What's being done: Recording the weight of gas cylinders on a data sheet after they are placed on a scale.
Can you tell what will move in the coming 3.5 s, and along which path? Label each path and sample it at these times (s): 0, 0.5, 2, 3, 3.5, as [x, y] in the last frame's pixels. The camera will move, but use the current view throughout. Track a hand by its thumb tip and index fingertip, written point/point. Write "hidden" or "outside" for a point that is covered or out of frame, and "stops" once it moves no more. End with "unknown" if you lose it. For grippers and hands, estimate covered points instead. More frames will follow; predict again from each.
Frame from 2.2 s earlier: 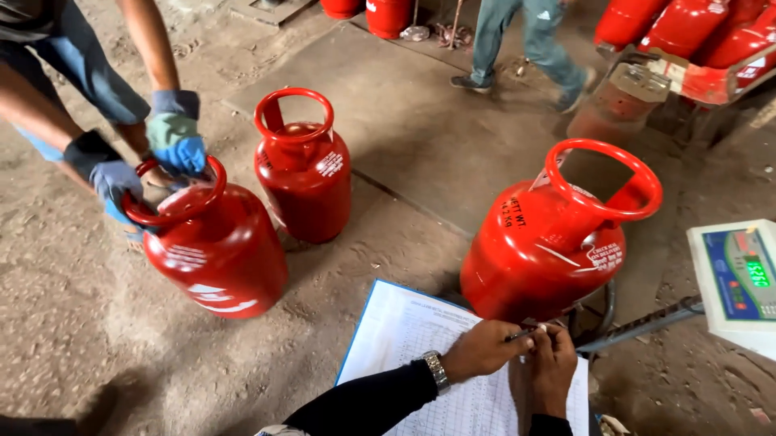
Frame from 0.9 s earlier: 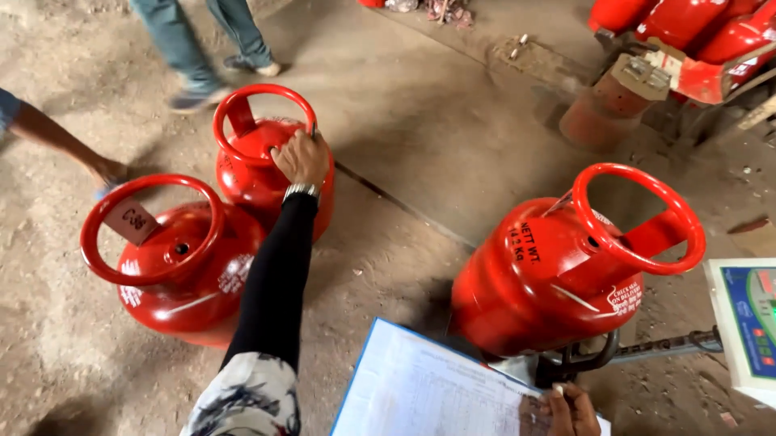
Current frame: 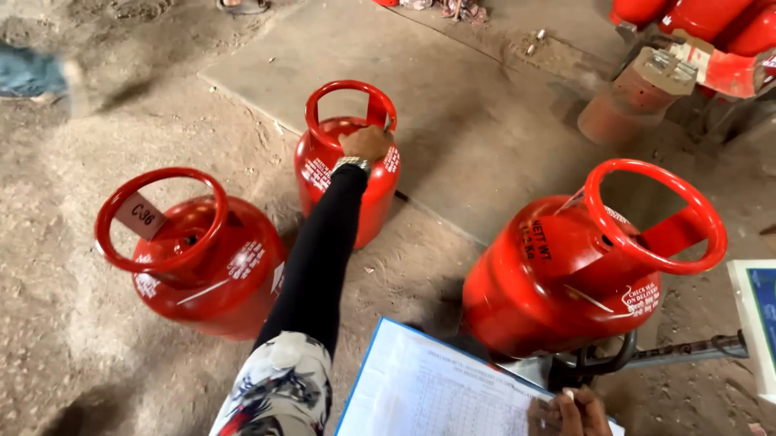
red gas cylinder: [348, 172] [342, 187] [420, 229] [417, 251] [417, 251]
red gas cylinder: [204, 260] [204, 260] [204, 260] [270, 318] [348, 297]
blue folder with data sheets: [461, 394] [457, 396] [451, 416] outside outside
dark pen: [334, 160] [367, 155] [397, 189] [267, 346] [320, 271]
small white chalk piece: [569, 394] [566, 395] [545, 377] [547, 387] [562, 395]
left hand: [389, 132]/[379, 138] [370, 152]/[355, 163] [403, 188]/[395, 167] [269, 336]/[255, 337] [326, 271]/[317, 269]
right hand: [566, 396]/[567, 392] [564, 394]/[562, 391] [543, 379]/[540, 376] [545, 392]/[542, 386] [559, 400]/[554, 395]

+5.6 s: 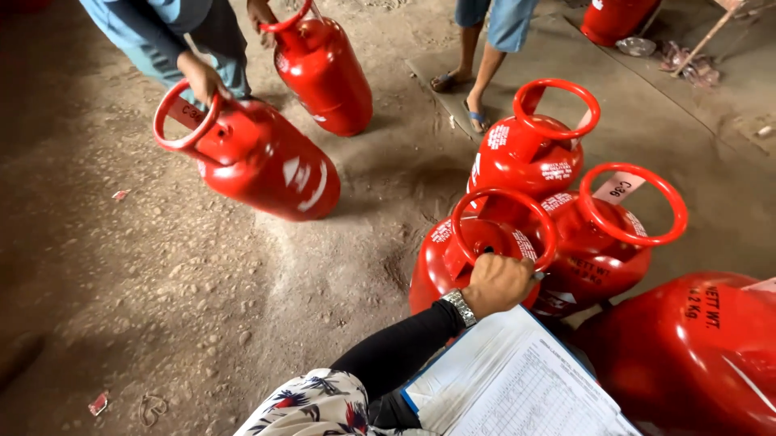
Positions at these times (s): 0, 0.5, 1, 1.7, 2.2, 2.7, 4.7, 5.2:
red gas cylinder: [475, 260] [482, 262] [496, 262] stops
red gas cylinder: [261, 157] [261, 157] [261, 157] [359, 262] [367, 264] [361, 275] [362, 285] [365, 277]
blue folder with data sheets: hidden [523, 396] [528, 400] [548, 407] [539, 401] [532, 397] hidden hidden
dark pen: [535, 277] [510, 296] [420, 267] [362, 261] [349, 260] [389, 280] [423, 280] [417, 277]
left hand: [537, 280]/[519, 275] [523, 297]/[525, 279] [431, 258]/[429, 241] [368, 260]/[359, 260] [361, 262]/[345, 264] [388, 272]/[375, 280] [427, 282]/[422, 259] [416, 282]/[411, 264]

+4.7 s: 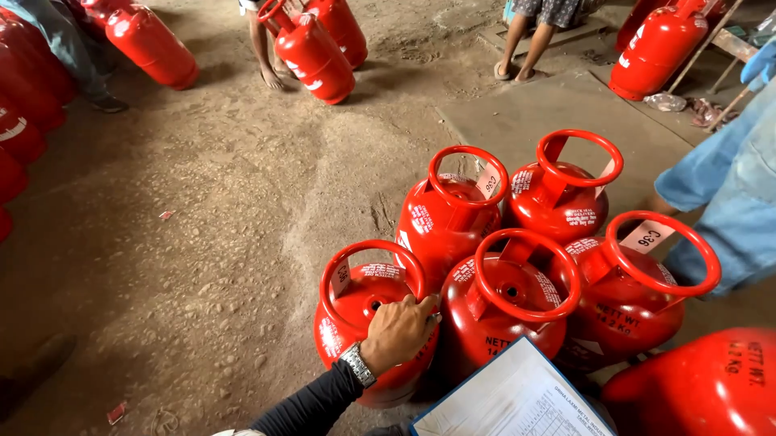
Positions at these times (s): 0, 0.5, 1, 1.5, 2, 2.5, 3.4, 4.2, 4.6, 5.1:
red gas cylinder: [624, 299] [624, 299] [624, 299] [624, 299] [624, 299] [624, 299] [624, 299] [713, 403] [750, 431] outside
red gas cylinder: [373, 325] [379, 315] [412, 304] [397, 316] [395, 322] [419, 316] [505, 333] stops
dark pen: [433, 319] [427, 314] [422, 311] [424, 314] [429, 316] [427, 309] [585, 336] [749, 369] outside outside
left hand: [437, 320]/[432, 296] [425, 319]/[421, 301] [427, 312]/[425, 283] [428, 316]/[428, 283] [437, 317]/[433, 286] [437, 312]/[435, 281] [615, 349]/[615, 349] [775, 388]/[757, 366] outside outside

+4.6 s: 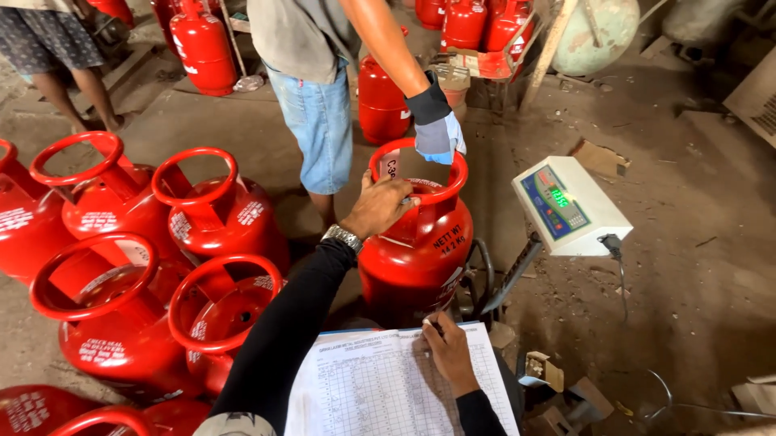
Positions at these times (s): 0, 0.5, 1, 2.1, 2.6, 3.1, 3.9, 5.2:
blue folder with data sheets: [400, 388] [407, 382] [408, 388] [418, 356] [416, 355] [416, 355] [380, 404] [385, 406]
dark pen: [407, 201] [432, 200] [435, 192] hidden hidden [397, 366] [389, 409] outside
small white chalk piece: [427, 322] [426, 322] [425, 320] [457, 301] [456, 246] [457, 213] hidden hidden
left hand: [417, 202]/[410, 193] [439, 201]/[431, 191] [443, 196]/[436, 188] unknown
right hand: [425, 324]/[424, 329] [425, 324]/[422, 328] [423, 324]/[422, 324] [456, 307]/[456, 294] [456, 250]/[457, 245] [459, 224]/[459, 222] [384, 414]/[381, 398] outside/[503, 432]

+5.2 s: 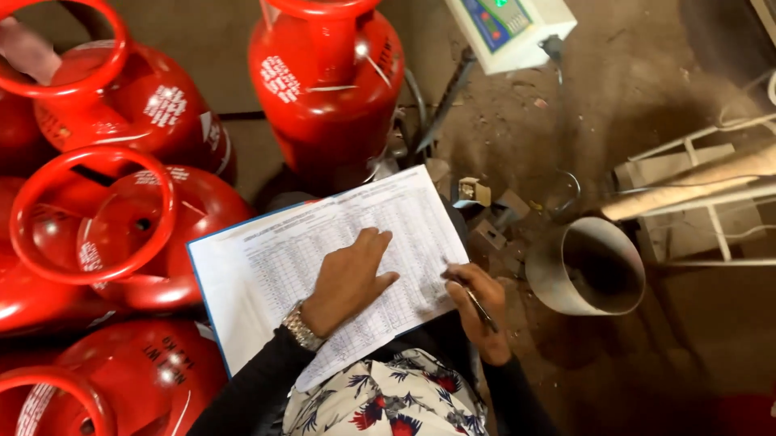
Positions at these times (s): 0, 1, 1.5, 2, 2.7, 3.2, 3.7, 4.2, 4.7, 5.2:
blue folder with data sheets: [330, 279] [313, 264] stops
dark pen: [473, 300] [487, 293] [487, 290] [492, 284] [345, 254] [358, 218] [359, 226] stops
left hand: [393, 278]/[386, 236] [390, 281]/[377, 235] [389, 281]/[375, 237] [393, 268]/[379, 234] [353, 230]/[370, 227] [368, 220]/[360, 224] [369, 232]/[360, 227] stops
right hand: [450, 282]/[450, 272] [463, 275]/[464, 279] [464, 271]/[467, 278] [479, 271]/[476, 278] [362, 252]/[365, 229] [391, 184]/[389, 181] [379, 192]/[377, 192] [379, 192]/[378, 192] [379, 191]/[378, 192] [378, 191]/[379, 186]

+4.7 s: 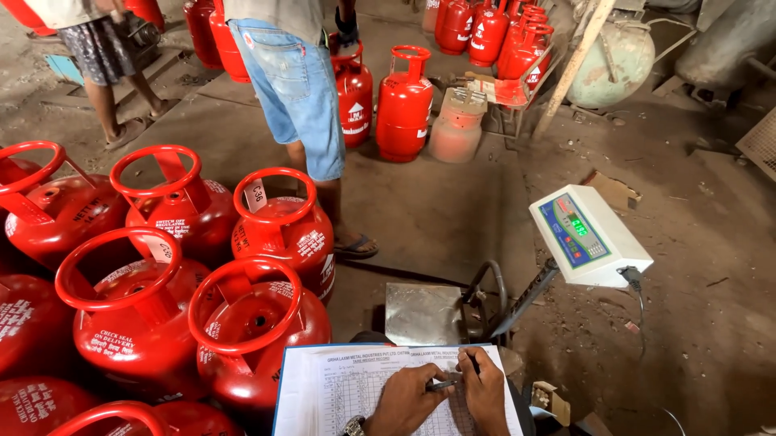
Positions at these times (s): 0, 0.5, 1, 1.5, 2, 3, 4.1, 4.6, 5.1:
red gas cylinder: [284, 240] [284, 240] [284, 240] [284, 240] [284, 240] [434, 262] [440, 253] stops
blue folder with data sheets: [395, 397] [395, 397] [395, 397] [395, 397] [395, 397] [401, 391] [397, 407] [433, 369] [401, 363]
dark pen: [441, 385] [441, 384] [441, 387] [439, 389] [443, 393] [413, 208] [396, 285] [402, 368] [418, 375]
small white chalk piece: hidden hidden hidden hidden hidden hidden [455, 350] [471, 339] [481, 246]
left hand: [451, 391]/[442, 381] [448, 391]/[441, 382] [449, 393]/[442, 385] [448, 395]/[440, 386] [446, 401]/[439, 387] [425, 208]/[421, 189] [413, 272]/[423, 281] [419, 367]/[417, 378] [432, 372]/[429, 378]
right hand: [462, 352]/[460, 354] [460, 353]/[461, 349] [464, 357]/[463, 347] [464, 358]/[461, 349] [466, 361]/[463, 351] [467, 366]/[464, 356] [458, 357]/[451, 347] [475, 350]/[470, 337] [481, 248]/[483, 245]

